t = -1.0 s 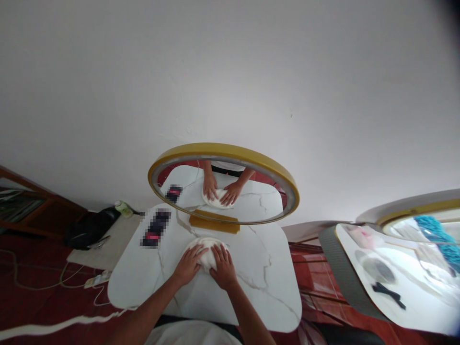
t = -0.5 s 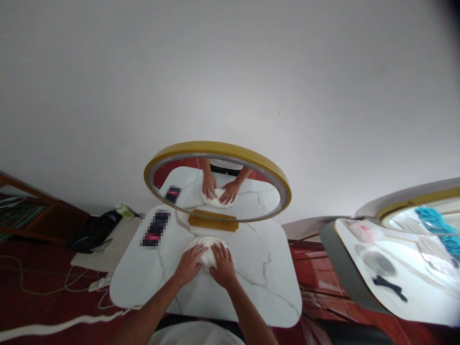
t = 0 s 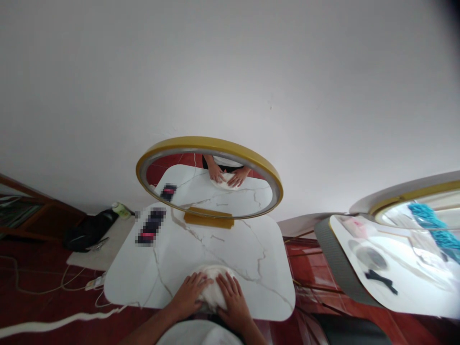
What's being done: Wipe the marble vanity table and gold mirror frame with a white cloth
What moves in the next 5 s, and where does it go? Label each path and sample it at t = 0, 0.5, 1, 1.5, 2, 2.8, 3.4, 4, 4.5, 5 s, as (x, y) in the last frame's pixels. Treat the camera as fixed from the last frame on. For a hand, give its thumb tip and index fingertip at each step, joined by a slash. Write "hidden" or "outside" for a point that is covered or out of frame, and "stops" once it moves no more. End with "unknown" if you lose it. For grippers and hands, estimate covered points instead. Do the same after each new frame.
white cloth: (212, 287) (221, 255) (225, 244) (232, 283) (230, 291) (180, 272) (170, 246) (173, 227) (170, 242) (170, 241)
left hand: (200, 305)/(212, 281) (213, 266)/(222, 251) (217, 254)/(225, 240) (224, 301)/(233, 278) (219, 310)/(230, 285) (169, 283)/(181, 265) (166, 239)/(174, 231) (171, 224)/(173, 215) (168, 239)/(173, 227) (169, 236)/(174, 224)
right hand: (221, 309)/(218, 279) (229, 271)/(227, 249) (231, 257)/(231, 238) (242, 305)/(238, 276) (237, 314)/(235, 283) (183, 293)/(187, 265) (164, 271)/(179, 249) (159, 250)/(172, 232) (160, 273)/(174, 248) (160, 269)/(172, 246)

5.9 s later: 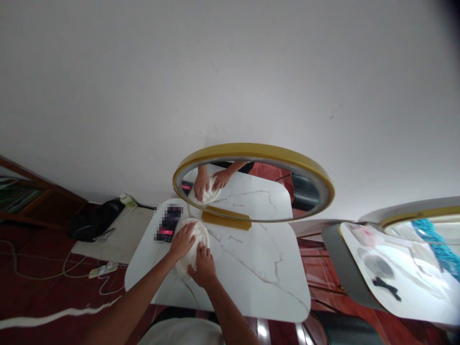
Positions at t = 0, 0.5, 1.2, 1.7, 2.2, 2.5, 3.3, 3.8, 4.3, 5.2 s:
white cloth: (194, 243) (209, 278) (180, 271) (151, 266) (149, 279) (156, 283) (235, 289) (234, 258) (234, 247) (214, 287)
left hand: (193, 236)/(197, 223) (201, 279)/(206, 262) (175, 283)/(183, 265) (146, 279)/(153, 261) (146, 293)/(152, 273) (153, 299)/(160, 278) (229, 310)/(235, 284) (229, 271)/(234, 254) (227, 256)/(234, 243) (203, 302)/(215, 281)
right hand: (191, 268)/(199, 244) (222, 295)/(216, 267) (183, 292)/(186, 261) (152, 286)/(156, 256) (153, 301)/(155, 269) (161, 308)/(163, 274) (244, 315)/(238, 282) (240, 273)/(238, 251) (240, 260)/(239, 241) (222, 310)/(221, 279)

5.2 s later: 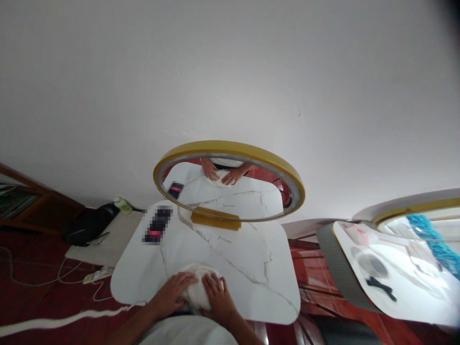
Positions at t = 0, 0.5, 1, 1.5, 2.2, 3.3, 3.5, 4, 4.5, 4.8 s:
white cloth: (197, 287) (192, 262) (195, 241) (192, 261) (215, 289) (240, 251) (242, 253) (259, 284) (266, 263) (268, 238)
left hand: (185, 302)/(198, 281) (180, 270)/(192, 255) (182, 248)/(195, 234) (180, 271)/(193, 254) (204, 301)/(214, 281) (232, 259)/(239, 243) (233, 260)/(240, 244) (248, 297)/(258, 277) (257, 270)/(266, 257) (260, 242)/(268, 231)
right hand: (205, 310)/(205, 279) (195, 279)/(198, 253) (195, 254)/(200, 233) (194, 277)/(199, 253) (223, 310)/(222, 279) (245, 263)/(244, 243) (247, 264)/(246, 243) (267, 304)/(264, 277) (271, 279)/(271, 257) (272, 247)/(272, 230)

